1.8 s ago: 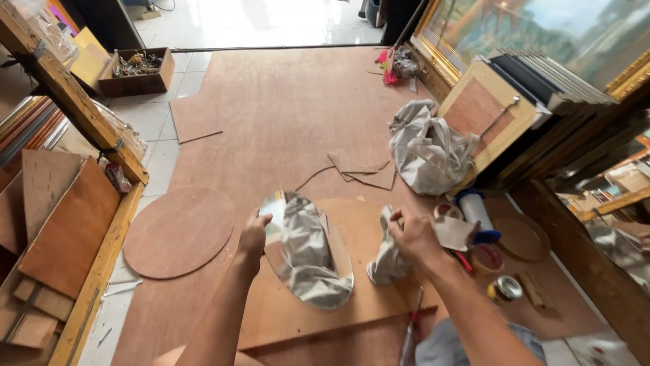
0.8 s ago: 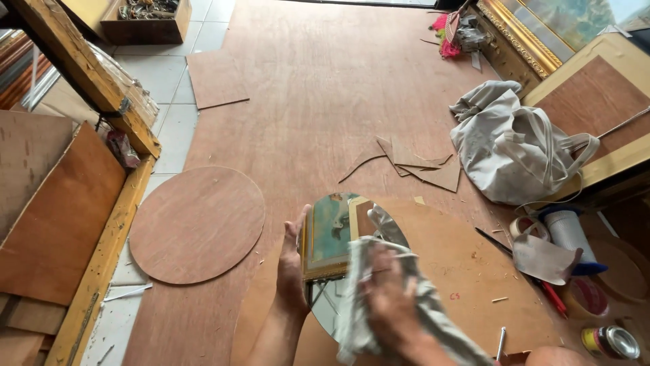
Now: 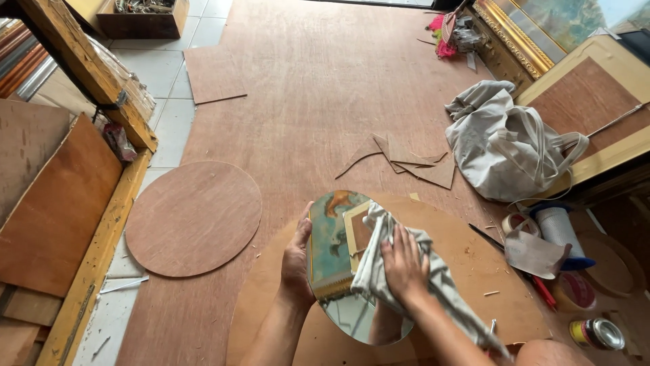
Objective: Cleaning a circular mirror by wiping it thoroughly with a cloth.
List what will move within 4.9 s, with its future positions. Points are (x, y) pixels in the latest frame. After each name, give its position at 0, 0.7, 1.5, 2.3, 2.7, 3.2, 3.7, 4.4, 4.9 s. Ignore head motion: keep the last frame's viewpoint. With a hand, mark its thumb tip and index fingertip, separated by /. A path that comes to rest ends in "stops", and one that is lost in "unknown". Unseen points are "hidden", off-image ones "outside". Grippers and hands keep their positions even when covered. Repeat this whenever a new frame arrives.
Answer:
round mirror: (362, 267) (339, 246) (335, 243) (358, 259) (359, 262) (358, 253) (359, 261) (356, 266) (356, 270)
light grey wiping cloth: (411, 277) (400, 284) (401, 279) (409, 250) (352, 263) (400, 294) (410, 251) (424, 279) (382, 275)
left hand: (307, 221)/(315, 204) (286, 211)/(285, 189) (268, 198)/(290, 180) (312, 210)/(311, 187) (301, 206)/(329, 199) (306, 205)/(329, 201) (324, 215)/(326, 211) (309, 228)/(313, 214) (304, 238)/(325, 229)
right hand: (386, 240)/(398, 224) (379, 260)/(388, 235) (354, 262)/(365, 231) (380, 226)/(385, 209) (305, 237)/(309, 206) (361, 274)/(374, 241) (373, 221)/(380, 202) (391, 251)/(398, 233) (343, 249)/(349, 224)

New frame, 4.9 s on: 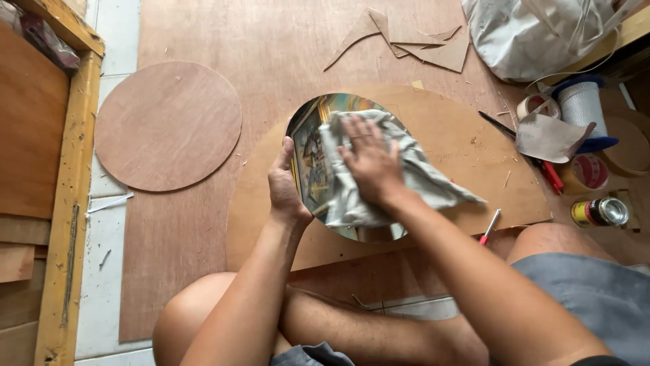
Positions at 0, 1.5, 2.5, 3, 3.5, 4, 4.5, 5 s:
round mirror: (351, 168) (353, 155) (353, 160) (351, 157) (342, 149) (348, 161) (349, 153) (385, 179)
light grey wiping cloth: (381, 173) (367, 192) (356, 177) (362, 192) (357, 181) (389, 137) (351, 150) (391, 126)
left hand: (292, 137)/(315, 126) (291, 121)/(310, 113) (263, 106)/(327, 113) (256, 122)/(308, 109) (244, 120)/(302, 112) (285, 123)/(307, 113) (281, 118)/(305, 105) (340, 152)/(338, 133)
right hand: (338, 149)/(344, 120) (326, 233)/(312, 195) (298, 183)/(293, 150) (313, 209)/(308, 169) (297, 198)/(296, 163) (337, 105)/(345, 94) (290, 138)/(296, 101) (355, 77)/(372, 103)

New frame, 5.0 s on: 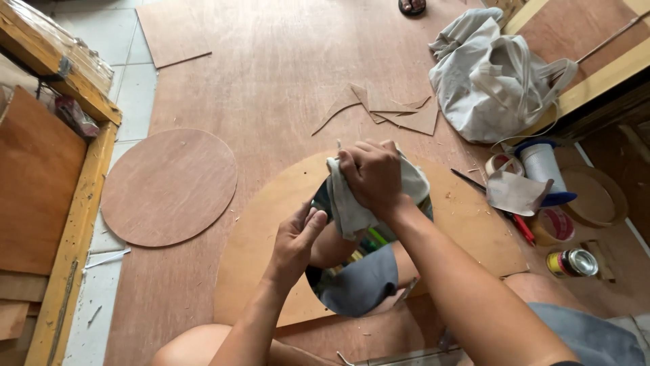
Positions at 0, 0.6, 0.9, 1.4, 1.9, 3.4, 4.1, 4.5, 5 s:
round mirror: (368, 239) (385, 250) (390, 268) (388, 259) (387, 256) (381, 247) (388, 272) (353, 241) (339, 232)
light grey wiping cloth: (371, 191) (429, 216) (448, 234) (419, 208) (462, 223) (417, 212) (452, 230) (403, 224) (432, 224)
left hand: (326, 215)/(325, 197) (337, 278)/(343, 263) (365, 247)/(369, 243) (349, 257)/(345, 265) (391, 251)/(385, 245) (366, 245)/(364, 245) (395, 249)/(389, 247) (316, 236)/(318, 236) (285, 189)/(288, 190)
right hand: (337, 151)/(354, 171) (431, 180)/(429, 186) (407, 215)/(406, 213) (464, 166)/(433, 182) (402, 209)/(413, 219) (462, 175)/(437, 189) (412, 208)/(411, 212) (438, 181)/(413, 196) (419, 193)/(444, 171)

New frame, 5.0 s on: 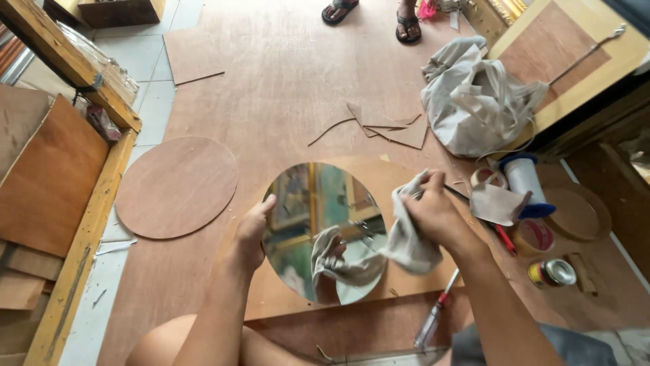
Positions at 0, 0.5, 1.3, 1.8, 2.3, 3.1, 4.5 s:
round mirror: (325, 234) (320, 234) (307, 225) (309, 220) stops
light grey wiping cloth: (411, 229) (340, 270) (366, 241) (323, 225) (310, 247) (363, 237) (316, 251)
left hand: (276, 191)/(280, 194) (263, 190)/(297, 189) (257, 180)/(281, 178) (250, 180)/(279, 174) (240, 185)/(280, 175) (255, 189)/(273, 189) (245, 192)/(267, 184)
right hand: (399, 199)/(424, 180) (309, 218)/(313, 190) (341, 192)/(356, 179) (287, 189)/(297, 166) (251, 215)/(263, 178) (338, 194)/(350, 179) (238, 255)/(254, 203)

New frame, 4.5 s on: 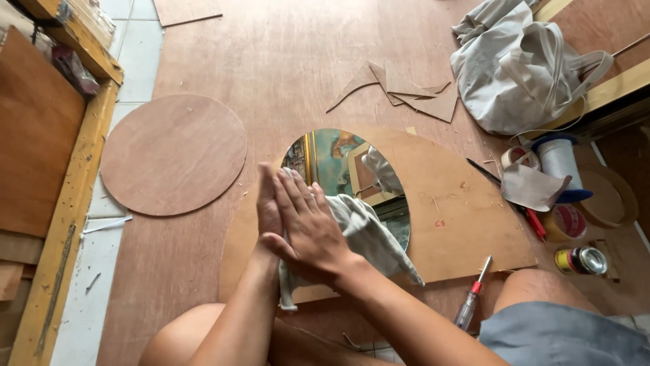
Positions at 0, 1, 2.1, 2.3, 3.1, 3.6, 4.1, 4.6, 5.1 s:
light grey wiping cloth: (345, 236) (410, 220) (378, 250) (414, 236) (417, 235) (416, 239) (369, 207) (364, 237) (440, 239)
left hand: (267, 167)/(288, 157) (299, 146)/(299, 137) (298, 157)/(305, 150) (283, 168)/(282, 162) (285, 159)/(311, 157) (277, 170)/(296, 167) (290, 163)/(312, 162) (274, 152)/(296, 171) (285, 161)/(306, 158)
right hand: (258, 239)/(273, 179) (371, 170)/(388, 155) (308, 256)/(326, 204) (375, 210)/(389, 185) (369, 204)/(384, 181) (386, 194)/(391, 177) (311, 167)/(323, 144) (292, 241)/(302, 190) (412, 219)/(437, 194)

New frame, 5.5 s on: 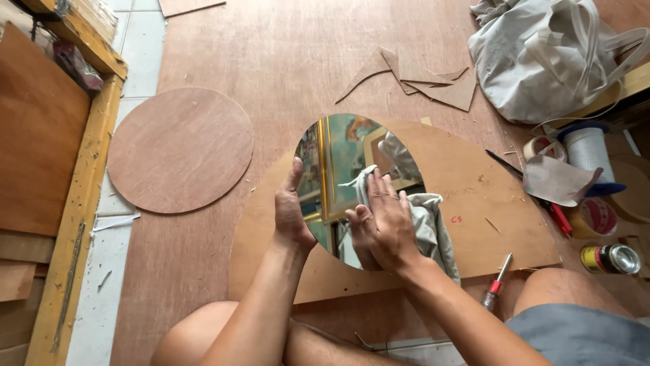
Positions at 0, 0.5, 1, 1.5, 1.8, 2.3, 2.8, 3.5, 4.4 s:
round mirror: (360, 192) (358, 191) (358, 195) (358, 192) (356, 195) (361, 193) (361, 194) (370, 212) (370, 181)
light grey wiping cloth: (416, 226) (403, 250) (408, 248) (411, 229) (423, 229) (359, 199) (449, 207) (385, 176) (444, 211)
left hand: (304, 153)/(317, 149) (291, 153)/(310, 150) (292, 157)/(319, 154) (296, 154)/(314, 149) (293, 156)/(315, 154) (300, 158)/(333, 166) (293, 150)/(324, 148) (314, 166)/(336, 163) (326, 173)/(342, 164)
right hand: (358, 207)/(368, 174) (374, 272)/(350, 270) (339, 260)/(343, 216) (409, 218)/(398, 186) (366, 211)/(389, 170) (336, 212)/(332, 176) (413, 175)/(418, 157) (347, 158)/(350, 133) (414, 185)/(420, 161)

